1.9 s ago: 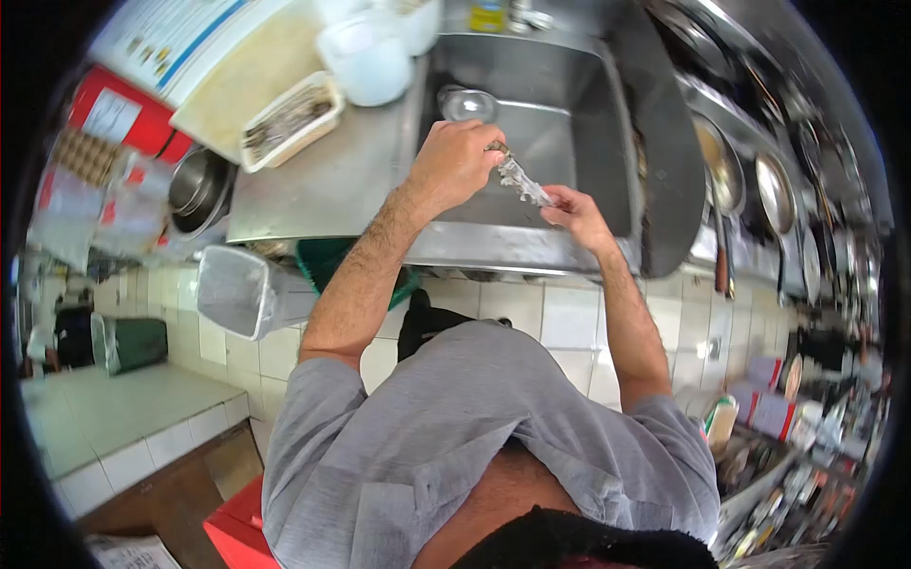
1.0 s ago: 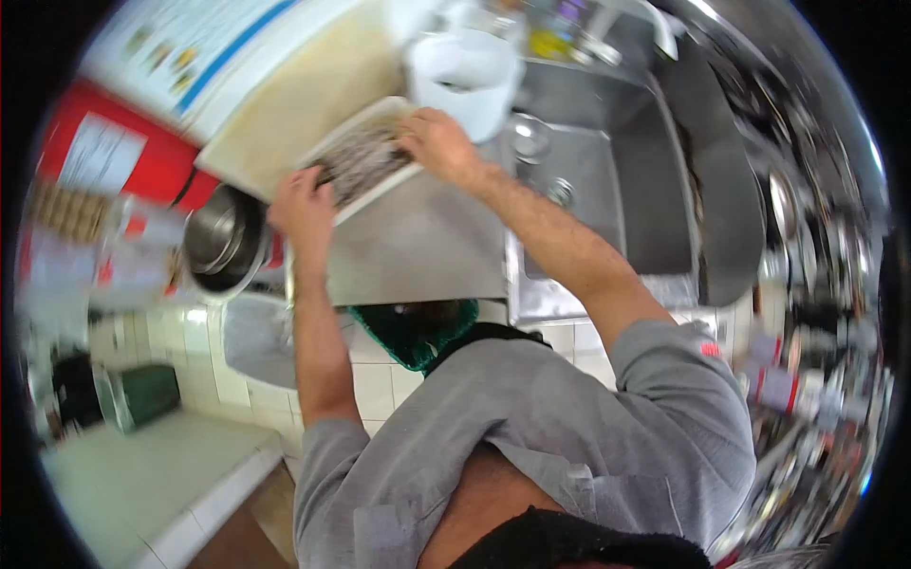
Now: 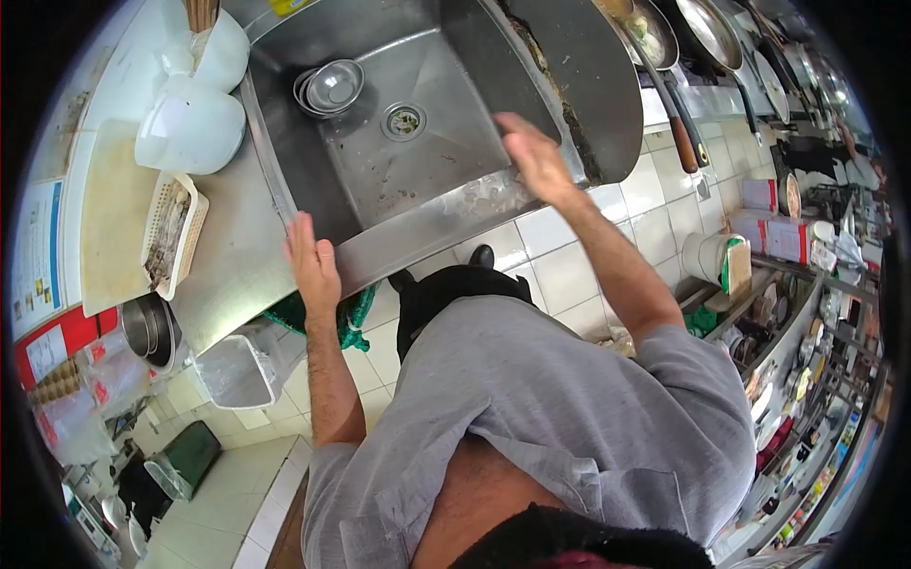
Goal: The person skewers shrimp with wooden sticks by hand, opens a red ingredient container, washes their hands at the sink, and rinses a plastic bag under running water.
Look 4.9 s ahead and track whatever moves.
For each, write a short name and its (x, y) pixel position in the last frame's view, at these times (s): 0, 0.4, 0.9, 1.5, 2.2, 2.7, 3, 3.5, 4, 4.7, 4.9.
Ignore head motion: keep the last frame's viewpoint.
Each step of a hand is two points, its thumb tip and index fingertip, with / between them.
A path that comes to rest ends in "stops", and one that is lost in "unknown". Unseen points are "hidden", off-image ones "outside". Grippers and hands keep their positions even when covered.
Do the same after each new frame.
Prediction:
shrimp shell scraps: (491, 189) (491, 189) (491, 189) (491, 189) (318, 301) (313, 322) (314, 322) (318, 319) (312, 314) (266, 382) (283, 396)
left hand: (321, 238)/(300, 216) (367, 207)/(375, 187) (296, 300)/(303, 291) (297, 301)/(305, 294) (299, 302)/(305, 289) (302, 302)/(307, 290) (302, 303)/(305, 290) (303, 301)/(308, 289) (299, 300)/(301, 287) (254, 387)/(249, 379) (281, 414)/(279, 407)
right hand: (506, 138)/(500, 119) (461, 214)/(465, 182) (449, 213)/(448, 198) (427, 234)/(421, 225) (336, 290)/(327, 281) (371, 276)/(362, 261) (353, 255)/(346, 237) (382, 198)/(404, 190) (292, 303)/(304, 296) outside outside

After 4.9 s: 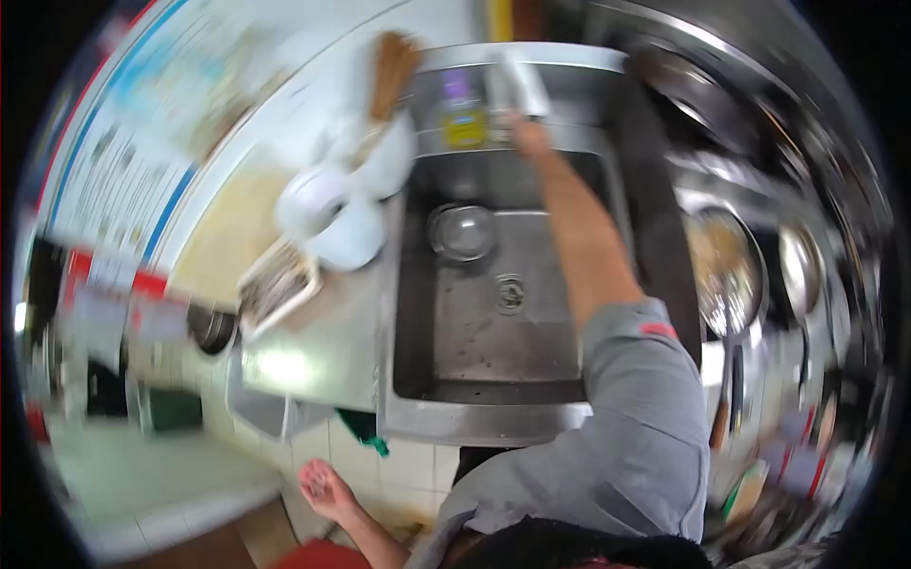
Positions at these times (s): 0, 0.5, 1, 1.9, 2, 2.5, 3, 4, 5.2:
shrimp shell scraps: (317, 486) (334, 508) (347, 527) (267, 543) hidden hidden hidden hidden hidden
red cooler lid: (316, 558) (316, 558) (316, 558) (316, 558) (316, 558) (316, 558) (316, 558) (316, 558) outside
left hand: (299, 483)/(301, 479) (312, 511)/(316, 509) (328, 532)/(329, 528) (252, 552)/(250, 542) (242, 560)/(245, 551) (242, 560)/(231, 558) (216, 534)/(210, 535) outside unknown
right hand: (507, 113)/(514, 116) (520, 135)/(523, 126) (540, 123)/(540, 120) (268, 480)/(275, 498) (254, 519)/(258, 534) (236, 543)/(244, 553) (222, 533)/(225, 542) (210, 531)/(209, 530) outside

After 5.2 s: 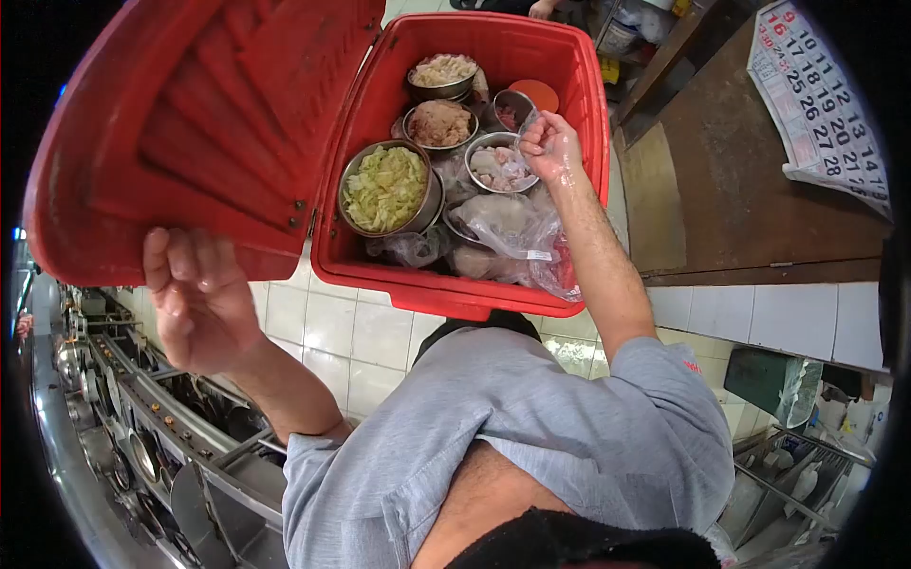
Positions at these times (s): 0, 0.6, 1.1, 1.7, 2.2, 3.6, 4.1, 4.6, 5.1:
red cooler lid: (199, 128) (205, 137) (205, 137) (205, 137) (206, 127) (290, 240) stops
left hand: (174, 315)/(156, 225) (351, 226)/(354, 230) (357, 217)/(360, 223) (356, 227)/(340, 220) (261, 263)/(240, 268) (208, 500)/(203, 498) (225, 560)/(228, 562) outside outside
right hand: (546, 110)/(548, 121) (490, 141)/(495, 154) (438, 154)/(445, 167) outside/(426, 1) (430, 46)/(435, 38) (216, 391)/(221, 393) (283, 549)/(287, 553) (225, 502)/(221, 501) (238, 531)/(243, 527)

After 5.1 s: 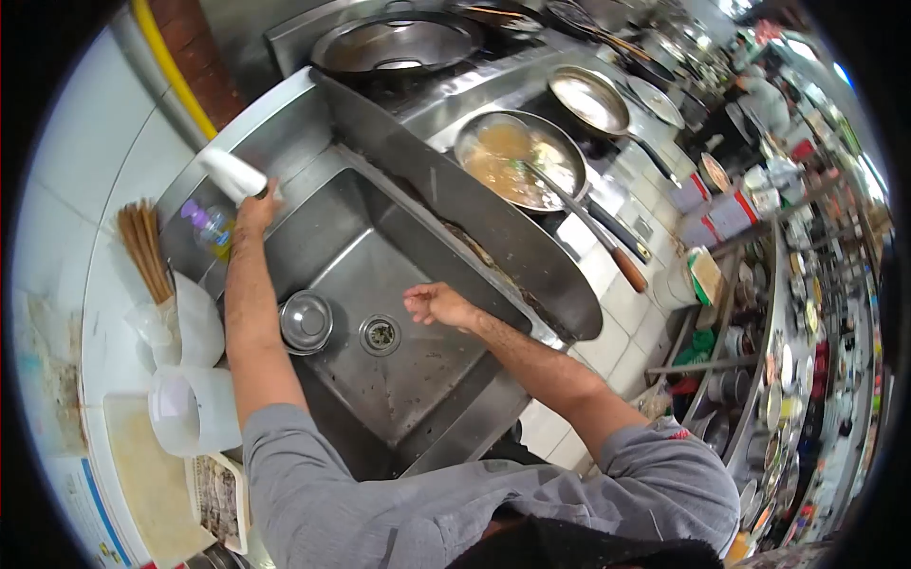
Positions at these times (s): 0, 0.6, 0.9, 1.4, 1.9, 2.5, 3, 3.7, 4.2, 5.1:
small steel bowl: (305, 320) (305, 320) (305, 320) (305, 320) (305, 320) (305, 320) (305, 320) (308, 319) (451, 345) (451, 345)
medium steel bowl: hidden hidden hidden hidden hidden hidden hidden (306, 322) (349, 295) (401, 309)
larger dark steel bowl: hidden hidden hidden hidden hidden hidden hidden (303, 325) (345, 303) (386, 406)
left hand: (283, 202)/(272, 184) (294, 225)/(303, 222) (297, 219)/(322, 218) (318, 407)/(295, 389) (265, 541)/(254, 548) (412, 385)/(378, 365) (288, 222)/(311, 219) (312, 347)/(302, 353) (328, 279)/(328, 275) (352, 382)/(339, 378)
right hand: (406, 302)/(406, 300) (308, 224)/(303, 227) (299, 233)/(301, 236) (362, 543)/(328, 524) (343, 525)/(320, 500) (460, 319)/(454, 301) (277, 213)/(278, 219) (349, 268)/(348, 268) (225, 349)/(214, 338) (145, 303)/(151, 281)

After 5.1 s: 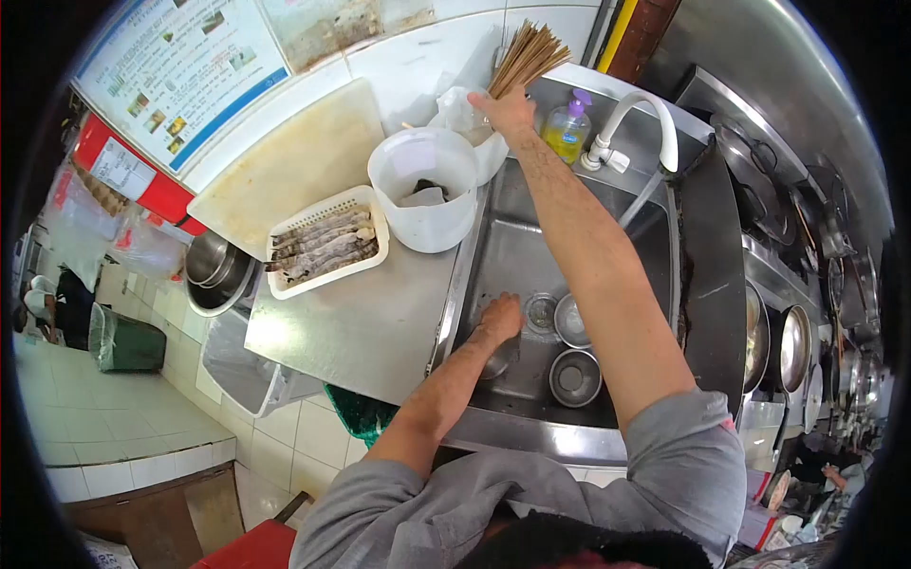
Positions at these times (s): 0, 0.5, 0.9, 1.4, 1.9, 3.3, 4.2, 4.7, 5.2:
clear plastic bag: (463, 111) (525, 71) (587, 143) (597, 220) (612, 252) (611, 242) (613, 260) (619, 258) (620, 265)
left hand: (520, 318)/(514, 305) (540, 257)/(524, 230) (518, 168)/(509, 150) (497, 137)/(485, 109) (610, 227)/(606, 223) (623, 240)/(620, 229) (625, 251)/(621, 238) (629, 268)/(624, 256) (623, 269)/(622, 258)
right hand: (492, 91)/(510, 89) outside (615, 46)/(608, 57) (631, 166)/(620, 172) (650, 216)/(644, 219) (627, 239)/(644, 236) (627, 249)/(635, 239) (634, 254)/(642, 244) (643, 261)/(654, 251)

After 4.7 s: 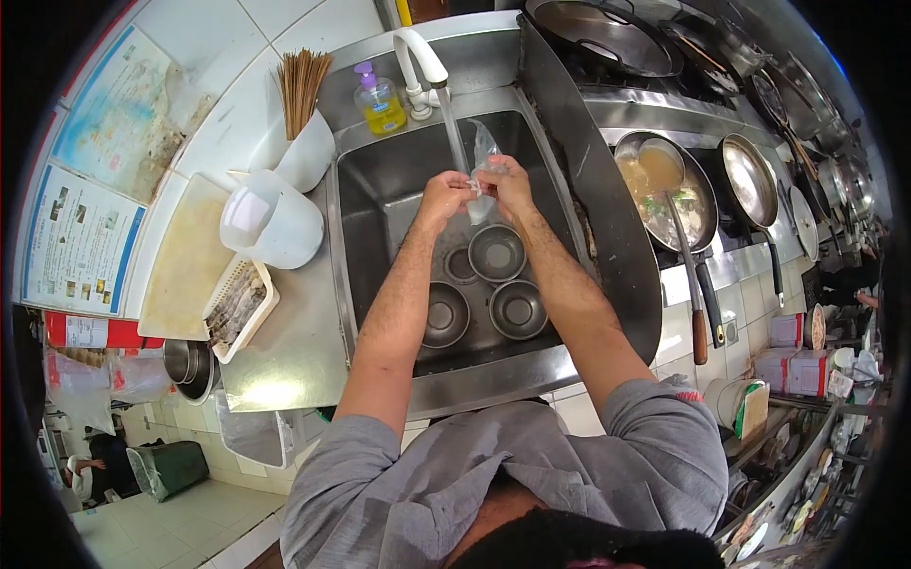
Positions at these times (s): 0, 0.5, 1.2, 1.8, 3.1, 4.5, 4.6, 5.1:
clear plastic bag: (481, 182) (486, 187) (479, 194) (474, 179) (471, 187) (464, 184) stops
left hand: (477, 188)/(471, 180) (475, 192)/(471, 182) (473, 171)/(467, 157) (460, 161)/(458, 157) (456, 162)/(454, 159) (454, 159)/(449, 159) (453, 162)/(450, 161) (442, 165)/(436, 162)
right hand: (478, 172)/(487, 158) (490, 174)/(501, 157) (473, 172)/(475, 173) (462, 161)/(468, 161) (468, 158)/(466, 159) (470, 179)/(472, 168) (478, 180)/(475, 171) (469, 170)/(467, 166)

